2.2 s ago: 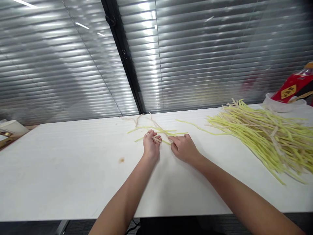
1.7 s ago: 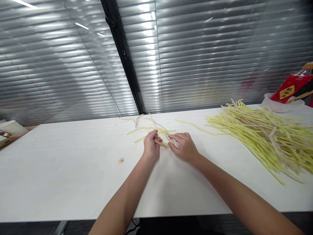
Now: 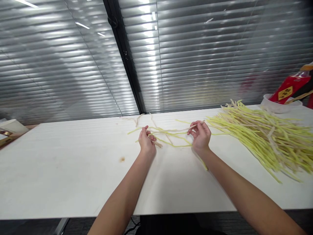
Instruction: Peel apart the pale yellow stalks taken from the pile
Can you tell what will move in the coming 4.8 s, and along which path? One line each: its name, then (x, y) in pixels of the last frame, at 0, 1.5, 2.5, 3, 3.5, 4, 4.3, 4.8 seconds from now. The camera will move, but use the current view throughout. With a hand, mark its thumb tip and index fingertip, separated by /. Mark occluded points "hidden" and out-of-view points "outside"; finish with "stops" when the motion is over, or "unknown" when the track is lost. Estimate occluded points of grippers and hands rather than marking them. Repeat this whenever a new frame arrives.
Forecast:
folded beige stalk strip: (156, 143) (167, 145) (166, 146) (163, 145) (160, 144) (157, 143) (156, 142) (154, 141)
long beige stalk strip: (175, 131) (176, 148) (176, 149) (168, 136) (167, 136) (164, 134) (163, 135) (161, 135)
left hand: (145, 126)/(147, 127) (174, 135)/(175, 134) (170, 132)/(170, 133) (164, 129)/(164, 130) (162, 128)/(162, 129) (157, 125)/(157, 127) (155, 124)/(155, 126) (153, 123)/(152, 125)
right hand: (199, 122)/(195, 125) (175, 135)/(175, 136) (173, 140)/(169, 135) (170, 143)/(168, 138) (171, 142)/(171, 147) (171, 144)/(173, 150) (170, 144)/(168, 149) (169, 145)/(165, 147)

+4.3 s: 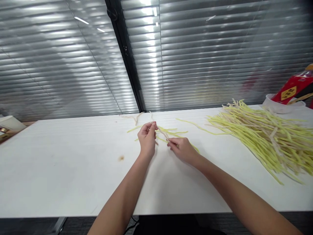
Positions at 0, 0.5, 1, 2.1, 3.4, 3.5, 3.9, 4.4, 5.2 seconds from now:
folded beige stalk strip: (156, 142) (154, 140) (158, 146) (161, 149) (164, 150) (164, 150) (164, 148) (162, 146) (162, 146)
long beige stalk strip: (163, 134) (162, 134) (167, 141) (166, 138) (170, 139) (171, 139) (168, 137) stops
left hand: (155, 123)/(155, 124) (153, 122)/(153, 124) (158, 124)/(158, 128) (166, 129)/(162, 134) (167, 129)/(167, 136) (169, 130)/(168, 135) (167, 129)/(164, 132) (166, 128)/(162, 132) (168, 130)/(163, 134)
right hand: (170, 143)/(169, 148) (170, 145)/(165, 146) (172, 143)/(166, 136) (167, 147)/(166, 145) (172, 144)/(179, 146) (171, 143)/(179, 146) (170, 140)/(170, 144) (170, 141)/(166, 137) (171, 140)/(168, 141)

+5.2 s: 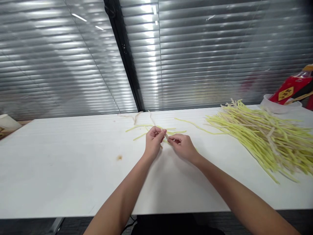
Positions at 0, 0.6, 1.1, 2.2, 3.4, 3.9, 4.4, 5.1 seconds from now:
folded beige stalk strip: (160, 146) (162, 145) (161, 144) (172, 144) outside outside hidden hidden
long beige stalk strip: (167, 137) (164, 135) (162, 141) (173, 141) outside outside hidden hidden
long pale yellow stalk: hidden hidden (192, 145) (192, 145) (192, 145) (180, 137) (181, 130) (177, 132)
small bunch of loose yellow stalks: (149, 129) (149, 129) (149, 129) (149, 129) (149, 129) (163, 130) (171, 131) (173, 131)
left hand: (167, 129)/(162, 134) (155, 123)/(158, 127) (158, 128)/(156, 131) (170, 141)/(172, 134) unknown
right hand: (169, 140)/(166, 141) (170, 140)/(167, 140) (168, 144)/(168, 150) (171, 136)/(168, 137) (169, 142)/(167, 138) (176, 136)/(175, 140) (187, 130)/(183, 131) (171, 133)/(168, 127)

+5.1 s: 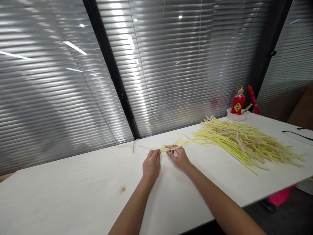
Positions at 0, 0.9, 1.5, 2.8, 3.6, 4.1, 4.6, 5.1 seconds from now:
long pale yellow stalk: (172, 149) (173, 147) (166, 152) (167, 170) stops
left hand: (159, 154)/(161, 151) (163, 153)/(163, 153) (154, 150)/(155, 150) (165, 156)/(166, 160) (165, 155)/(163, 152) (165, 155)/(163, 152) (165, 155)/(166, 153) (165, 155)/(167, 154)
right hand: (168, 152)/(165, 148) (177, 145)/(173, 140) (168, 153)/(164, 145) (166, 150)/(164, 150) (166, 154)/(164, 151) stops

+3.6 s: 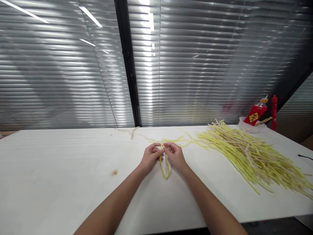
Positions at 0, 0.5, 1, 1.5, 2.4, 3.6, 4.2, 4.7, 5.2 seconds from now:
long pale yellow stalk: (164, 164) (165, 164) (164, 164) (165, 164) (157, 152) (154, 154) stops
left hand: (164, 150)/(162, 146) (164, 149)/(162, 146) (164, 150)/(165, 148) (164, 149)/(166, 149) (153, 142)/(153, 144) (148, 139)/(144, 146) stops
right hand: (164, 148)/(163, 145) (164, 148)/(163, 144) (164, 148)/(162, 145) (163, 148)/(162, 145) (158, 160)/(157, 147) (157, 160)/(158, 159) (158, 156)/(159, 161) stops

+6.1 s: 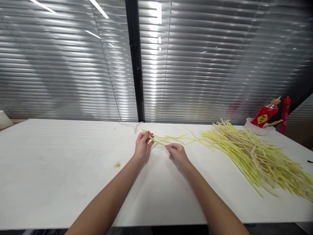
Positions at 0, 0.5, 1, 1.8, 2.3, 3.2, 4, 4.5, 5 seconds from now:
long pale yellow stalk: (156, 141) (156, 142) (157, 143) (164, 155) (162, 146) (164, 143) (161, 141) stops
left hand: (149, 132)/(148, 135) (148, 131)/(147, 133) (150, 132)/(149, 136) (160, 139)/(160, 141) (163, 143)/(162, 145) (167, 145)/(167, 150) (159, 137)/(162, 138) stops
right hand: (166, 146)/(168, 149) (165, 150)/(168, 152) (166, 149)/(168, 152) (161, 157)/(158, 149) (161, 153)/(162, 157) (162, 151)/(164, 156) (165, 146)/(163, 143) (163, 147)/(162, 144) (164, 146)/(161, 145)

